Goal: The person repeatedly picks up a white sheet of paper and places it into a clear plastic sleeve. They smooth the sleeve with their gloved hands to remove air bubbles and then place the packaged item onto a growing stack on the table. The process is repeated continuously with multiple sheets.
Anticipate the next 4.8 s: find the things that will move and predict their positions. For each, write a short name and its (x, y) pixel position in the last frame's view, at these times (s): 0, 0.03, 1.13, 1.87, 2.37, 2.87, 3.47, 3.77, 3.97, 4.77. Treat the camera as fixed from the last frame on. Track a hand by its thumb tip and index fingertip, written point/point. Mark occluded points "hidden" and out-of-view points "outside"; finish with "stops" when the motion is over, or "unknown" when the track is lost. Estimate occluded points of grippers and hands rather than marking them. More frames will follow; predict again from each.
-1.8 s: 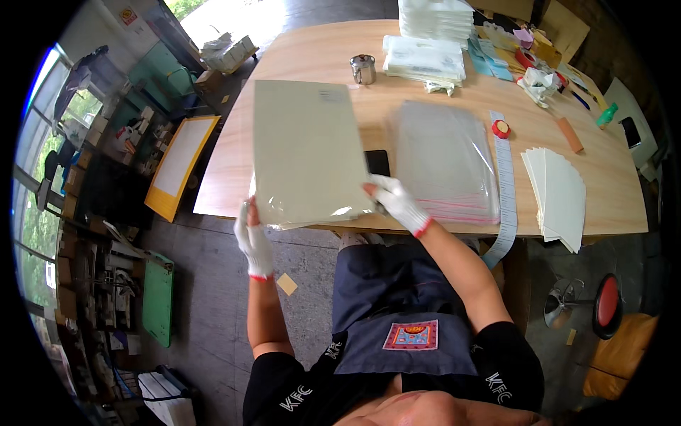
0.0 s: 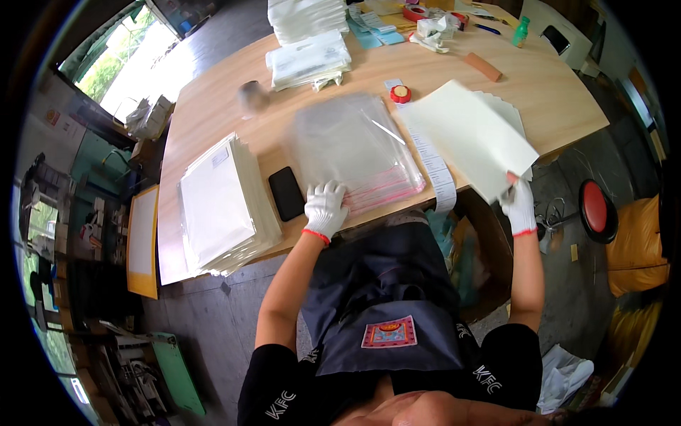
white paper sheet: (471, 138) (449, 161) (380, 200) (350, 175) (347, 176) (351, 182) (350, 187) (349, 188) stops
clear plastic sleeve: (351, 151) (348, 152) (343, 155) (350, 177) (347, 178) (351, 184) (350, 187) (349, 188) stops
left hand: (343, 202)/(343, 190) (341, 200)/(341, 188) (326, 198)/(320, 188) (351, 246)/(356, 247) (339, 248)/(345, 252) (328, 253)/(335, 257) (331, 250)/(328, 251) (325, 243)/(318, 244) (323, 245)/(323, 246) (424, 222)/(428, 224)
right hand: (509, 169)/(503, 165) (505, 179)/(497, 175) (429, 223)/(425, 224) (388, 237)/(380, 233) (348, 250)/(352, 245) (495, 243)/(498, 240) (404, 215)/(412, 212) (406, 203)/(413, 201) (367, 246)/(362, 231) (456, 227)/(458, 221)

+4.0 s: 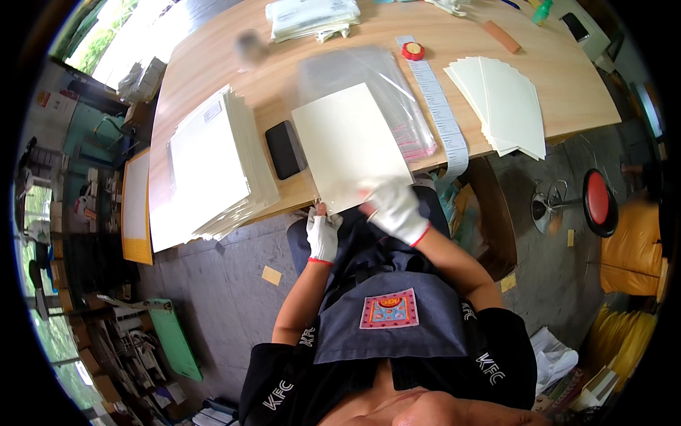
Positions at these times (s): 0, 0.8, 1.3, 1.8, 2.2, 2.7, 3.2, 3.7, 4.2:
white paper sheet: (350, 147) (348, 147) (348, 147) (353, 178) (357, 180) (291, 168) (212, 153) stops
clear plastic sleeve: (350, 147) (348, 147) (348, 147) (353, 178) (357, 180) (291, 168) (212, 153) stops
long strip of labels: (438, 106) (443, 121) (439, 118) stops
small printed label: hidden hidden (474, 189) (366, 147) (365, 130) (296, 112) (220, 100) stops
left hand: (323, 206)/(322, 207) (431, 188)/(434, 190) (428, 204)/(432, 199) (323, 238)/(324, 242) (326, 242)/(327, 245) (264, 238)/(262, 230) (191, 240)/(180, 234) (277, 239)/(269, 227) (310, 211)/(310, 203)
right hand: (370, 210)/(366, 194) (463, 196)/(465, 191) (482, 194)/(485, 193) (379, 137)/(376, 140) (376, 122)/(383, 115) (358, 198)/(352, 198) (283, 153)/(285, 164) (533, 163)/(540, 159) (532, 133)/(530, 134)

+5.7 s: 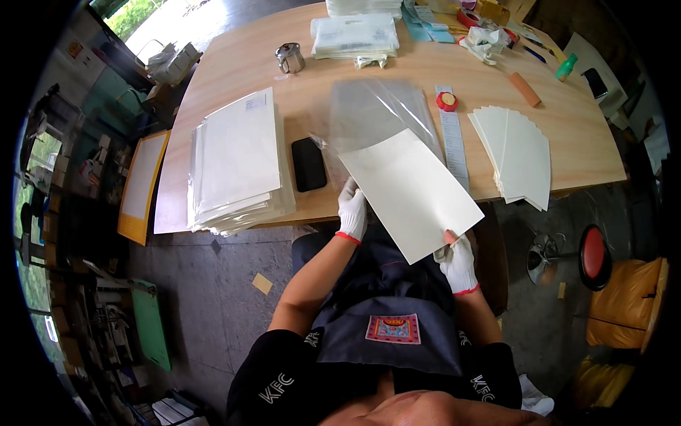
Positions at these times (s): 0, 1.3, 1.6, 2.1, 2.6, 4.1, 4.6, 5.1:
white paper sheet: (412, 194) (371, 165) (370, 166) (370, 167) (372, 167) (370, 170) (371, 170) (378, 171)
clear plastic sleeve: (376, 138) (371, 167) (371, 168) (371, 169) (372, 169) (370, 171) (371, 172) (379, 172)
left hand: (363, 184)/(360, 176) (345, 232)/(349, 236) (341, 233)/(347, 239) (343, 232)/(348, 236) (347, 241)/(351, 244) (347, 239)/(353, 242) (346, 239)/(352, 242) (343, 245)/(346, 245)
right hand: (449, 231)/(444, 223) (391, 211)/(389, 197) (360, 236)/(363, 231) (356, 237)/(362, 230) (364, 224)/(360, 218) (359, 240)/(362, 237) (357, 242)/(361, 238) (524, 277)/(522, 275)

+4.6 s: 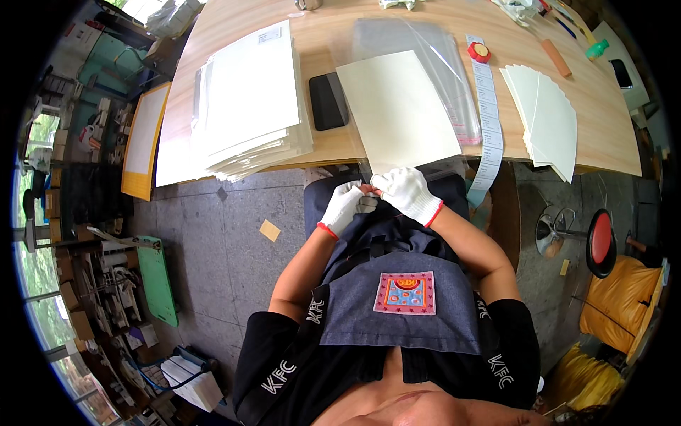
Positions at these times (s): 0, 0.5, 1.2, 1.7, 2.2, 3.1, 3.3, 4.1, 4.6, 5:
white paper sheet: (397, 112) (405, 114) (395, 121) (395, 120) (394, 118) (395, 127) (392, 135) (406, 162) (363, 116) (243, 93)
clear plastic sleeve: (397, 114) (405, 116) (395, 121) (395, 120) (394, 118) (395, 127) (392, 135) (406, 162) (363, 116) (243, 93)
small printed label: hidden hidden hidden hidden hidden (420, 94) (407, 87) (412, 111) (321, 60) (266, 39)
left hand: (365, 185)/(372, 189) (362, 191)/(365, 192) (358, 192)/(351, 192) (349, 170)/(349, 169) (449, 186)/(450, 185) (354, 187)/(356, 189) (355, 197)/(356, 202) (391, 207)/(382, 203) (336, 215)/(331, 207) (209, 155)/(205, 145)
right hand: (379, 189)/(383, 185) (537, 246)/(536, 243) (447, 174)/(451, 164) (464, 163)/(464, 171) (493, 186)/(499, 183) (432, 84)/(430, 86) (419, 79)/(420, 80) (460, 216)/(458, 221) (429, 169)/(430, 183) (298, 105)/(318, 91)

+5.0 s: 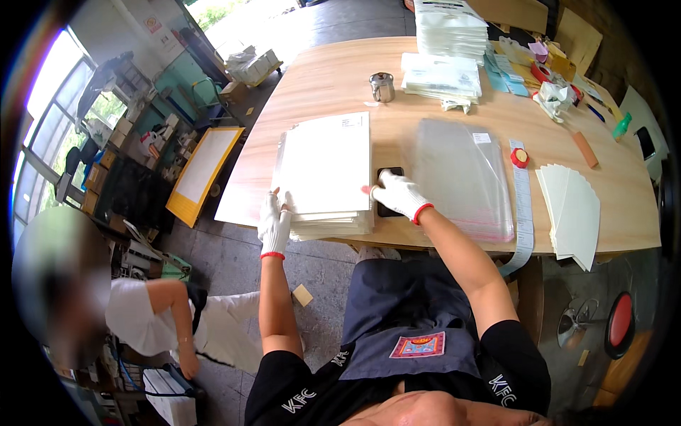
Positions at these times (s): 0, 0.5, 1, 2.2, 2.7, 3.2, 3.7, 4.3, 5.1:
white paper sheet: (579, 217) (579, 217) (579, 220) (569, 246) (491, 271) (482, 244) (467, 241) (461, 208) (463, 212)
clear plastic sleeve with label: (463, 178) (463, 178) (463, 178) (466, 179) (463, 178) (461, 177) (448, 195) (461, 210) (463, 213)
left hand: (282, 207)/(280, 197) (270, 216)/(263, 201) (338, 242)/(329, 226) (462, 211)/(461, 198) (439, 216)/(445, 207) (429, 224)/(443, 210) (438, 254)/(451, 251) (416, 260)/(418, 265) (409, 259)/(410, 267)
right hand: (371, 188)/(387, 179) (401, 195)/(406, 174) (579, 266)/(574, 264) (589, 283)/(590, 280) (543, 281)/(535, 274) (512, 285)/(510, 281) (496, 284)/(492, 277) (437, 274)/(433, 269) (532, 312)/(534, 315)

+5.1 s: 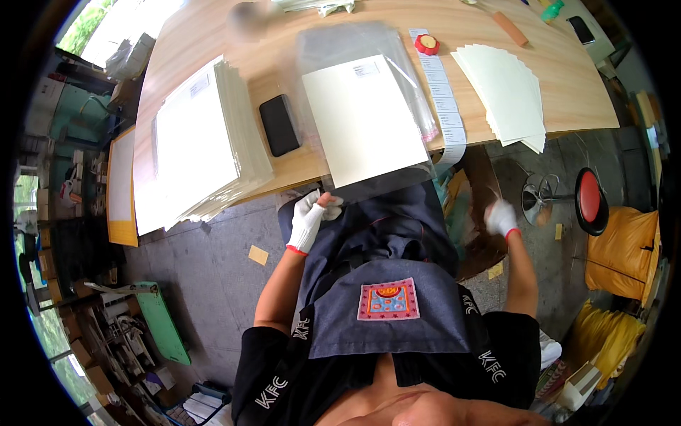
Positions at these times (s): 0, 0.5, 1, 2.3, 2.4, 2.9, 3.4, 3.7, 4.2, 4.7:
white paper sheet: (365, 120) (355, 126) (351, 137) (195, 144) stops
clear plastic sleeve with label: (365, 122) (355, 126) (351, 137) (195, 144) stops
white paper sheet: (499, 95) (499, 95) (499, 95) (499, 95) (499, 95) (499, 95) (501, 93) (497, 118) (463, 140) (410, 151)
clear plastic sleeve: hidden hidden hidden (355, 89) (355, 89) (355, 89) (355, 89) (355, 89) (339, 86) (342, 91)
left hand: (323, 194)/(329, 201) (331, 196)/(331, 190) (307, 191)/(306, 190) (181, 225)/(160, 225) (218, 217)/(204, 212) (318, 204)/(321, 195) (332, 205)/(337, 194) (331, 174)/(328, 152) (327, 130)/(329, 116) (315, 135)/(323, 124)
right hand: (487, 200)/(490, 202) (415, 170)/(419, 163) (464, 203)/(467, 207) (441, 166)/(443, 163) (444, 172)/(444, 170) (503, 171)/(499, 173) (506, 132)/(501, 132) (503, 154)/(499, 157) (513, 176)/(500, 164) (451, 189)/(448, 183)

